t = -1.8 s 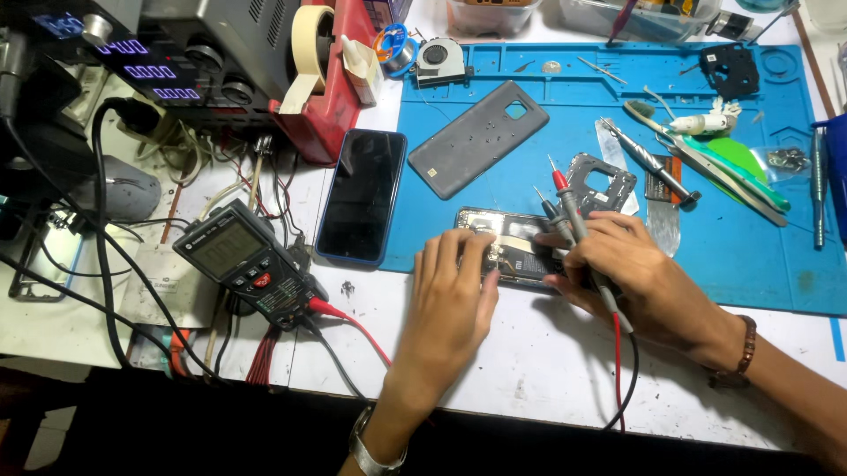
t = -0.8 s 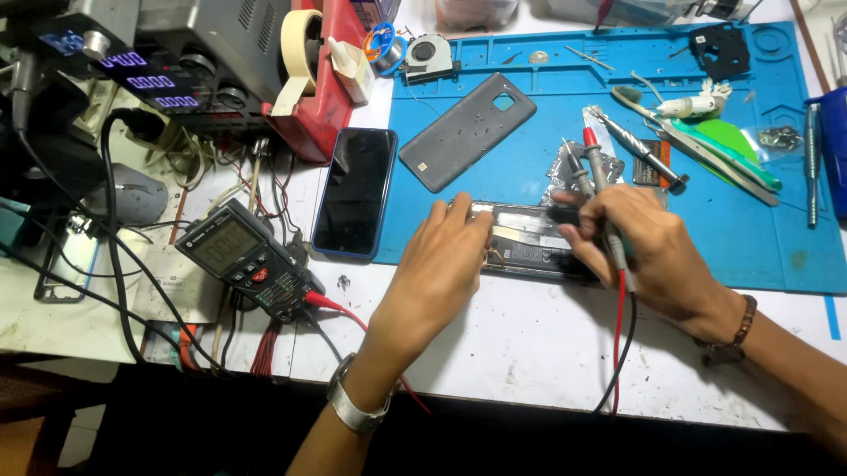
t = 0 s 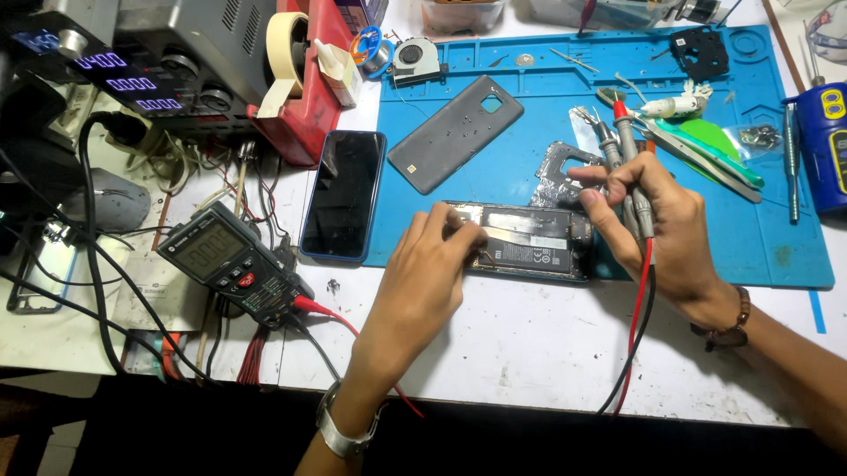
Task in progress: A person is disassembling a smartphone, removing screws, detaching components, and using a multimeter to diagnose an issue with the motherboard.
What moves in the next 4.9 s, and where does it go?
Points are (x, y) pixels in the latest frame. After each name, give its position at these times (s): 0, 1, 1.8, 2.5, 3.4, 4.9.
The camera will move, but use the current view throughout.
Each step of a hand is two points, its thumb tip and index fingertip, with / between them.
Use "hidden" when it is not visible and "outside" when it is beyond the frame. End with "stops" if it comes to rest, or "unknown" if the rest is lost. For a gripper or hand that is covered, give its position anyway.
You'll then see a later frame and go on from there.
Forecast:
gray multimeter probe with red tip and lead: (634, 171) (517, 238) (551, 231) (631, 221) (579, 265) (565, 276)
gray multimeter probe with black tip and lead: (621, 181) (512, 250) (547, 252) (373, 333) (407, 318) (414, 318)
left hand: (448, 262)/(478, 243) (461, 272)/(476, 248) (468, 300)/(474, 265) (396, 278)/(384, 263) (433, 280)/(451, 252) (442, 279)/(451, 247)
right hand: (586, 195)/(616, 205) (491, 264)/(509, 272) (517, 284)/(539, 271) (614, 300)/(614, 279) (528, 280)/(511, 265) (512, 279)/(501, 265)

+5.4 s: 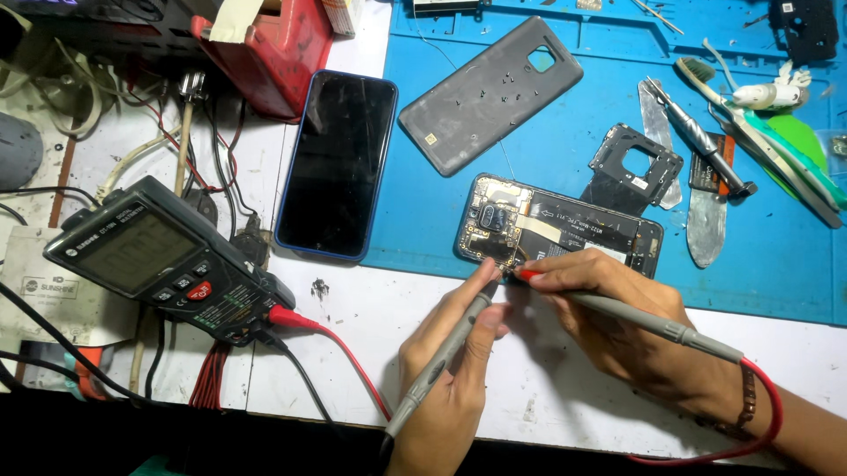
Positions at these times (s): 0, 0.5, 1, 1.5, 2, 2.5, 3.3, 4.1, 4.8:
gray multimeter probe with red tip and lead: (629, 313) (627, 317) (629, 316) (627, 316) (634, 310) (631, 302) (711, 428) hidden hidden
gray multimeter probe with black tip and lead: (441, 354) (425, 373) (432, 358) (436, 355) (446, 354) (450, 352) (483, 408) hidden hidden
left hand: (495, 312)/(488, 259) (479, 311)/(480, 268) (484, 306)/(487, 266) (488, 306)/(487, 263) (489, 309)/(484, 260) (489, 311)/(484, 260) (522, 358)/(513, 302) unknown
right hand: (555, 298)/(540, 286) (554, 300)/(539, 289) (556, 301)/(540, 288) (553, 299)/(540, 288) (555, 299)/(543, 288) (550, 299)/(545, 280) (661, 388)/(628, 359) unknown

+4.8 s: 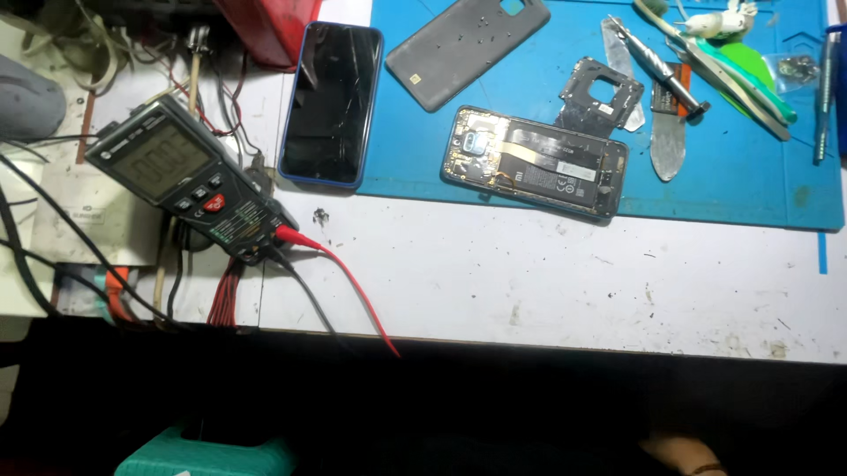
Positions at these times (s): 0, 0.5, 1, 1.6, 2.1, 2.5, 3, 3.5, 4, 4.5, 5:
opened smartphone with exposed internals: (533, 164) (533, 164) (523, 157) (594, 92) (574, 122) (564, 120) (581, 165) (569, 142) (561, 130) (564, 131) (574, 141)
right hand: (674, 423)/(672, 435) (600, 261)/(612, 164) (552, 208)/(557, 116) (621, 111)/(664, 3) (592, 141)/(588, 82) (590, 157)/(590, 109) (605, 110)/(587, 67) (594, 146)/(603, 106) (566, 174)/(573, 160) (573, 170)/(579, 155) (636, 118)/(636, 95)

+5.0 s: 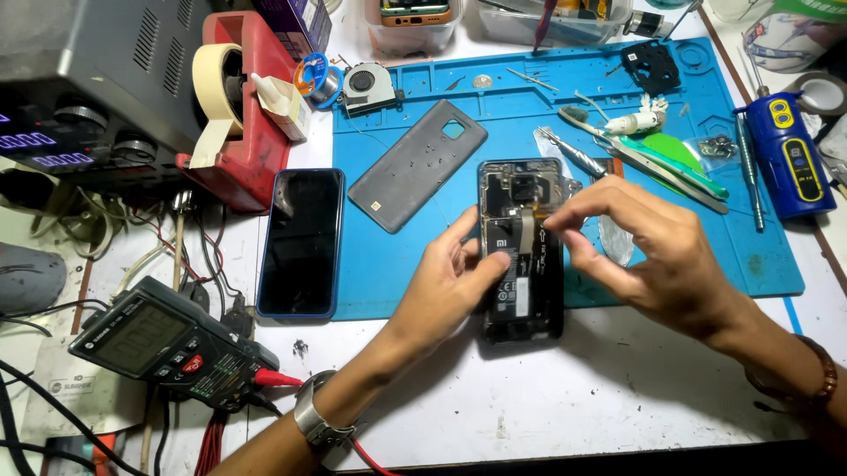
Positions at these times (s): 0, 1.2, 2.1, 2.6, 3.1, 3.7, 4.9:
opened smartphone with exposed internals: (521, 251) (530, 288) (527, 297) (538, 279) (552, 280) (538, 282) (540, 287)
left hand: (512, 255)/(518, 203) (519, 270)/(535, 231) (509, 254)/(528, 244) (528, 289)/(537, 235) (532, 296)/(544, 240) (525, 285)/(532, 232) (523, 266)/(530, 238)
right hand: (561, 243)/(556, 225) (549, 251)/(548, 210) (553, 271)/(543, 220) (569, 268)/(570, 227) (640, 207)/(687, 183) (578, 244)/(606, 191) (551, 254)/(545, 187)

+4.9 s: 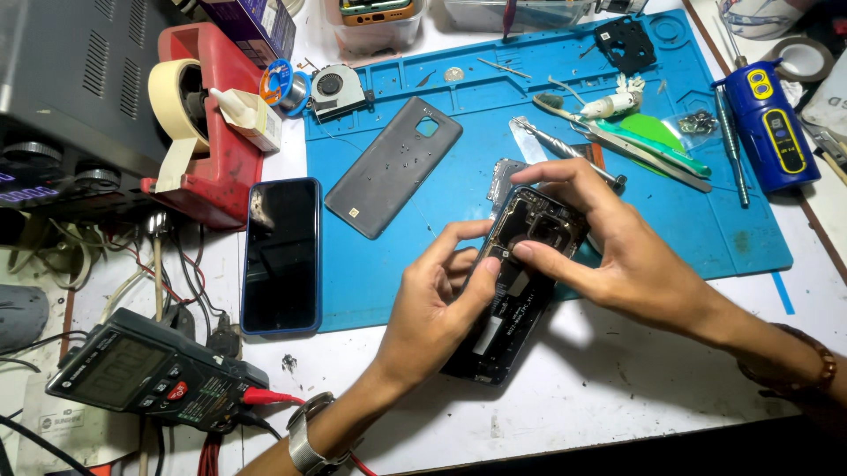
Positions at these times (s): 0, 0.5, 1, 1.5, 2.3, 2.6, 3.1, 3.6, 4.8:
left hand: (498, 264)/(504, 234) (501, 270)/(502, 239) (504, 271)/(507, 240) (503, 280)/(510, 221) (509, 282)/(489, 240) (508, 280)/(487, 241) (514, 281)/(491, 249) (516, 283)/(493, 253) (514, 283)/(497, 253)
right hand: (524, 250)/(514, 182) (521, 256)/(511, 190) (521, 259)/(513, 206) (526, 242)/(529, 200) (513, 256)/(510, 253) (512, 257)/(517, 252) stops

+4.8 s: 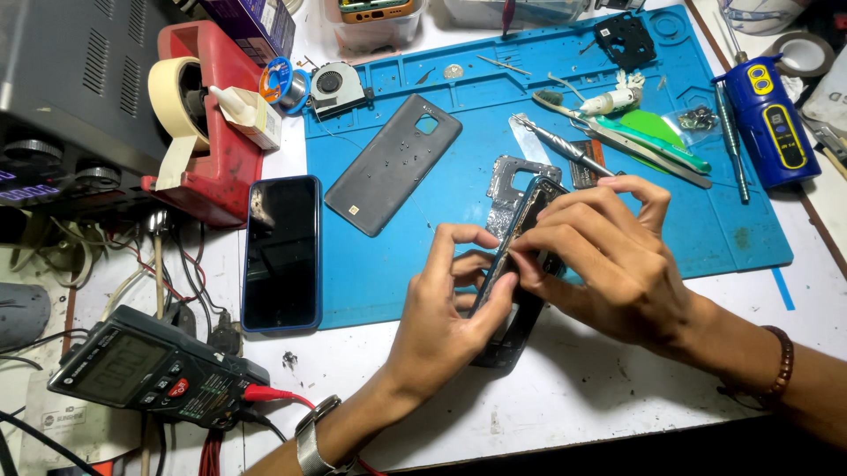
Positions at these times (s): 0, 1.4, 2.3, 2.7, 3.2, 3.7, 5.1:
opened smartphone with exposed internals: (517, 274) (524, 272) (526, 284) (524, 281) (523, 281) (523, 281) (525, 305)
left hand: (513, 279)/(496, 249) (499, 261)/(512, 234) (490, 271)/(500, 275) (496, 270)/(505, 267) (492, 263)/(503, 263) (492, 268)/(504, 264) (516, 299)/(524, 277)
right hand: (510, 246)/(522, 247) (534, 221)/(521, 173) (532, 242)/(528, 199) (532, 239)/(527, 195) (532, 237)/(527, 197) (532, 238)/(527, 198) (519, 274)/(499, 228)

